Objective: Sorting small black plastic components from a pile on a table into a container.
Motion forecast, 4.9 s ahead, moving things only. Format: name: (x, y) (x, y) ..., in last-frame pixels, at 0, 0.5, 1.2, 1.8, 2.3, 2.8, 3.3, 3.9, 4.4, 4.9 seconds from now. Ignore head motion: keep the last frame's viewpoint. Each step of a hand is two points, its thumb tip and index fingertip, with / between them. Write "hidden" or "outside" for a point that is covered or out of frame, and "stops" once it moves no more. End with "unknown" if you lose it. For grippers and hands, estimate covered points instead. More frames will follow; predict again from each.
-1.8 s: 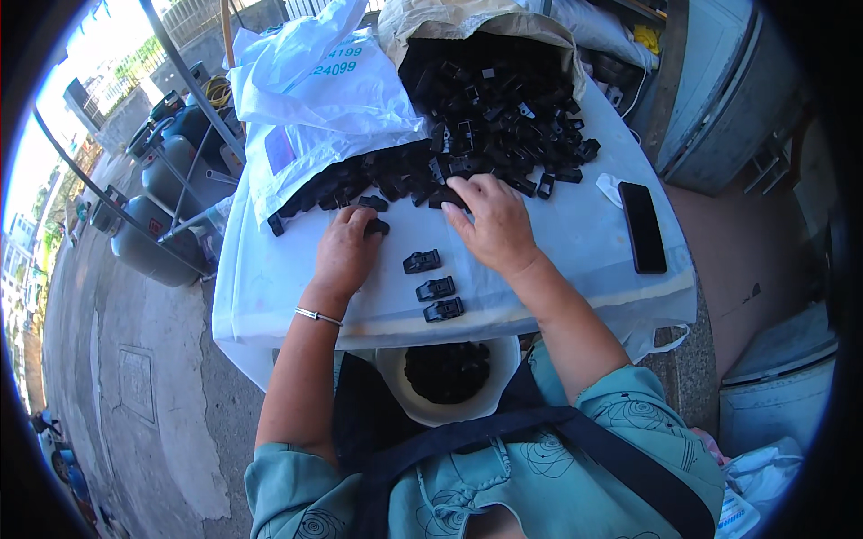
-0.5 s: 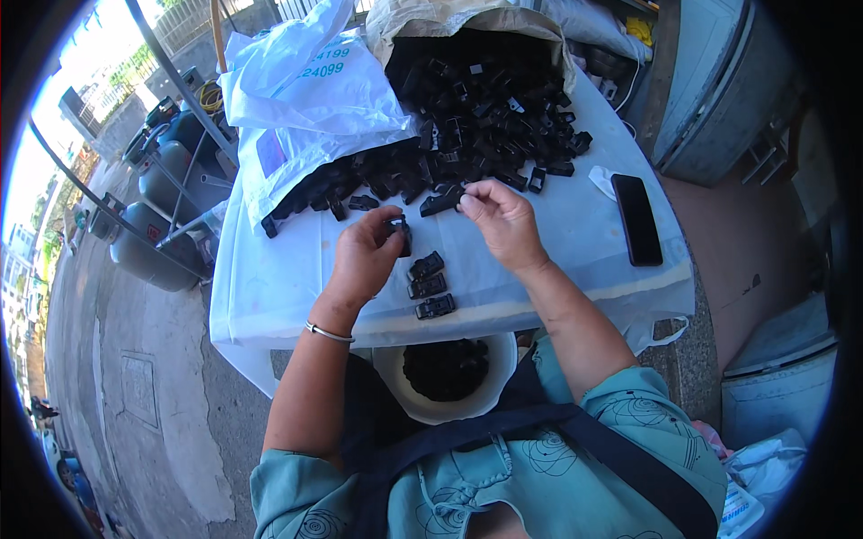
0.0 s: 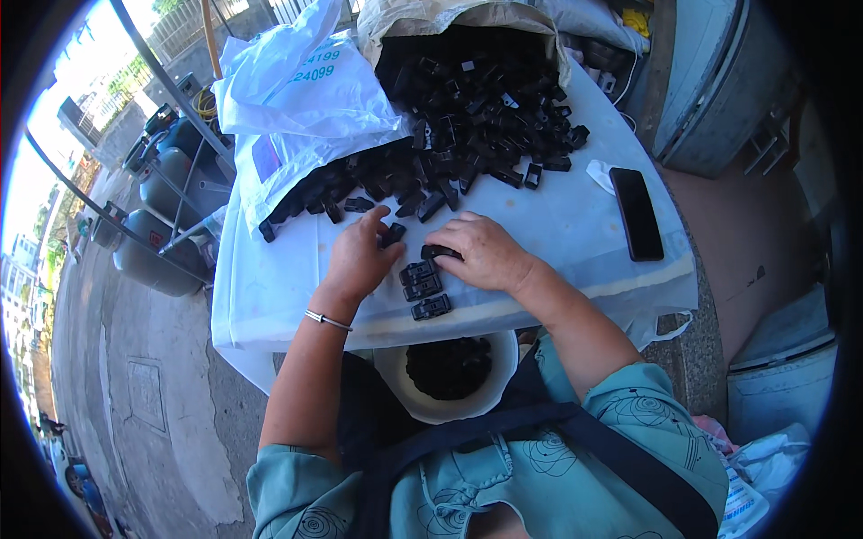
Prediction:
black plastic insert: (392, 234) (390, 263) (424, 276) stops
black plastic insert: (357, 205) (357, 205) (377, 241) (391, 254) (389, 256) (401, 257) (440, 261) stops
black plastic frame: (430, 206) (430, 206) (429, 226) (406, 251) (405, 249) hidden hidden hidden hidden hidden
black plastic insert: (333, 210) (333, 210) (333, 210) (333, 210) (333, 210) (337, 212) (391, 236) (393, 245) (407, 241) (415, 247)
black plastic frame: (410, 203) (410, 203) (410, 203) (410, 203) (410, 203) (410, 203) (411, 207) (429, 233) hidden hidden
left hand: (397, 245)/(386, 210) (406, 270)/(395, 222) (388, 243)/(382, 231) (400, 263)/(390, 222) (402, 264)/(394, 232) (345, 213)/(333, 199) (370, 232)/(366, 223) (397, 256)/(392, 222) (405, 256)/(404, 218) (405, 260)/(405, 233)
right hand: (442, 261)/(430, 240) (417, 270)/(405, 257) (435, 229)/(434, 215) (415, 252)/(401, 234) (411, 263)/(401, 254) (413, 268)/(404, 256) (425, 215)/(416, 201) (438, 235)/(424, 218) (418, 230)/(415, 226) (424, 255)/(415, 227)

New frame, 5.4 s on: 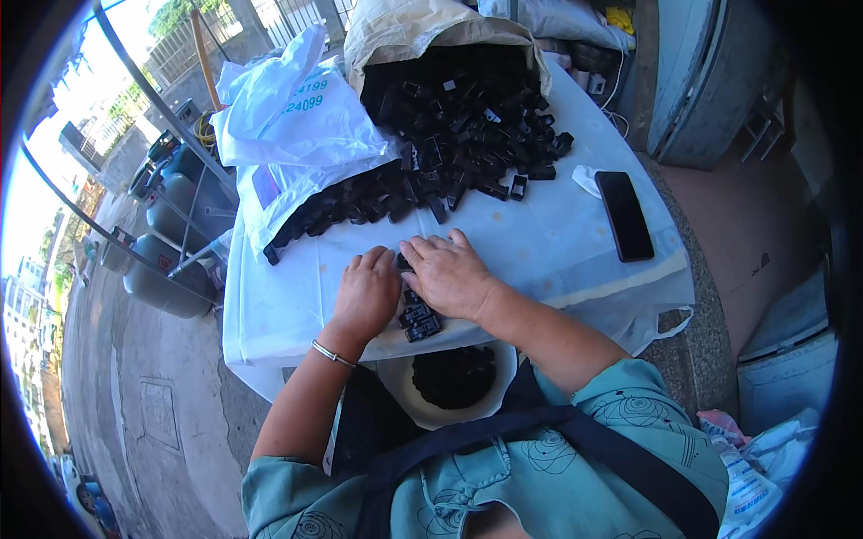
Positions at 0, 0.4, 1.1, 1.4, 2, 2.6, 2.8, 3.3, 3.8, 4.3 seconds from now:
black plastic buckle: (423, 329) (423, 329) (423, 329) (423, 329) (423, 329) (423, 329) (422, 348) hidden hidden hidden
black plastic buckle: (415, 315) (415, 315) (415, 315) (415, 315) (415, 315) (415, 315) (408, 331) hidden hidden hidden
black plastic insert: (415, 295) (415, 295) (415, 295) (415, 295) (415, 295) (415, 295) (414, 316) (416, 329) stops
black plastic insert: (433, 275) (433, 275) (433, 275) (433, 275) (433, 275) (433, 275) (417, 299) (421, 313) stops
black plastic insert: hidden hidden hidden (390, 236) (394, 228) (393, 225) (404, 251) (407, 261) (420, 340) (420, 340)
black plastic frame: hidden hidden (442, 212) (445, 210) (455, 222) (442, 246) (437, 280) hidden hidden hidden
black plastic frame: hidden hidden hidden hidden hidden (459, 199) (459, 199) (459, 199) (459, 199) (448, 237)
left hand: (392, 275)/(392, 246) (401, 273)/(396, 235) (373, 231)/(363, 197) (398, 241)/(380, 206) (382, 249)/(388, 230) (388, 239)/(392, 221) (396, 251)/(397, 236) (402, 270)/(399, 229) (399, 260)/(402, 233) (416, 257)/(408, 234)
right hand: (406, 273)/(406, 242) (405, 280)/(402, 248) (442, 229)/(437, 209) (455, 237)/(444, 222) (462, 227)/(452, 213) (454, 253)/(439, 237) (446, 280)/(428, 262) (426, 262)/(409, 250) (433, 264)/(421, 251) (454, 236)/(456, 227)

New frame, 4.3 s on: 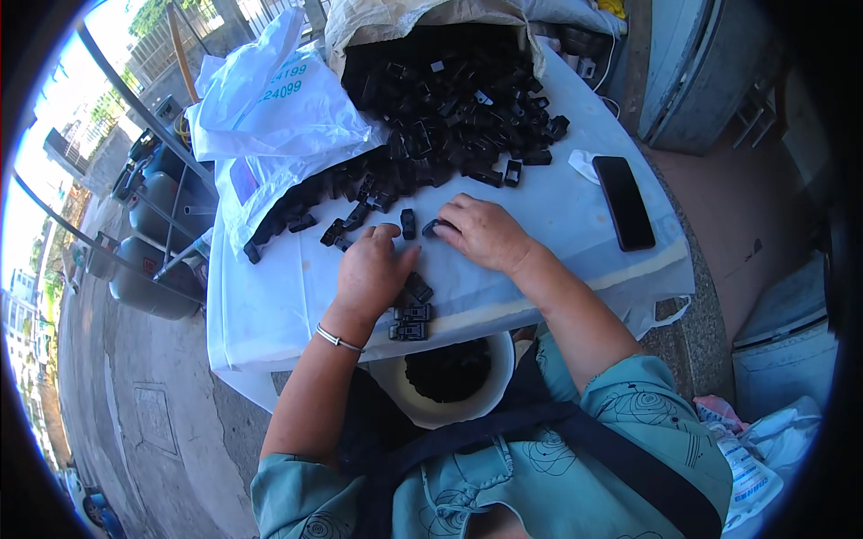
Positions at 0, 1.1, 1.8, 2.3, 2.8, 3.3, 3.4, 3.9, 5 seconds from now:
black plastic insert: (413, 313) (413, 313) (413, 313) (397, 354) hidden hidden hidden hidden hidden
black plastic insert: (407, 224) (390, 269) (403, 301) (403, 301) (403, 301) (403, 301) (403, 301) (403, 301) hidden
black plastic frame: (437, 228) (404, 261) hidden hidden hidden hidden hidden hidden hidden
black plastic insert: hidden (347, 244) (361, 247) (378, 260) (382, 261) (413, 259) stops
black plastic frame: hidden (440, 213) (428, 215) (424, 276) (396, 253) hidden hidden hidden hidden
black plastic insert: hidden (375, 221) (375, 221) (375, 221) (375, 221) (375, 221) (380, 221) (373, 250) (377, 274)
black plastic frame: hidden hidden hidden (435, 196) (435, 196) (435, 196) (430, 199) (459, 210) (389, 272)
left hand: (404, 251)/(395, 226) (407, 275)/(398, 243) (362, 256)/(353, 235) (364, 258)/(381, 240) (396, 271)/(390, 242) (383, 239)/(375, 206) (380, 235)/(376, 209) (365, 244)/(359, 235) (390, 284)/(380, 250)
right hand: (443, 227)/(446, 217) (420, 273)/(400, 259) (434, 236)/(424, 217) (432, 279)/(413, 261) (407, 267)/(391, 256) (437, 205)/(432, 186) (443, 205)/(435, 185) (466, 220)/(455, 204) (407, 275)/(386, 260)

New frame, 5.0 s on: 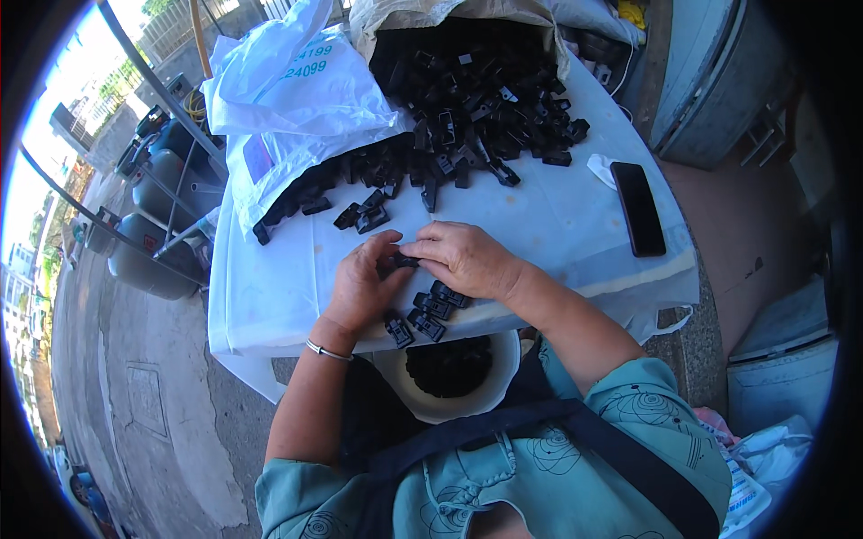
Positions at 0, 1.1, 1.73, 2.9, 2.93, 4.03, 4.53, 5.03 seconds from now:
black plastic insert: (371, 220) (329, 227) (390, 241) (431, 260) stops
black plastic frame: hidden (418, 259) (433, 230) hidden hidden hidden hidden hidden
black plastic insert: hidden (372, 204) (372, 204) (397, 225) (397, 223) (393, 240) (422, 241) (436, 235)
black plastic frame: hidden hidden hidden (429, 194) (431, 199) (415, 230) hidden hidden
black plastic insert: hidden hidden hidden hidden hidden hidden (389, 192) (405, 221)
left hand: (404, 273)/(396, 237) (320, 219)/(315, 218) (388, 251)/(381, 222) (389, 231)/(386, 211) (388, 230)/(384, 211) (403, 249)/(395, 221) (392, 199)/(386, 168) (400, 242)/(398, 216)
right hand: (424, 264)/(403, 247) (429, 268)/(426, 248) (441, 240)/(431, 214) (435, 205)/(430, 189) (438, 207)/(434, 192) (424, 239)/(407, 232) (437, 234)/(423, 220) (491, 204)/(500, 197)

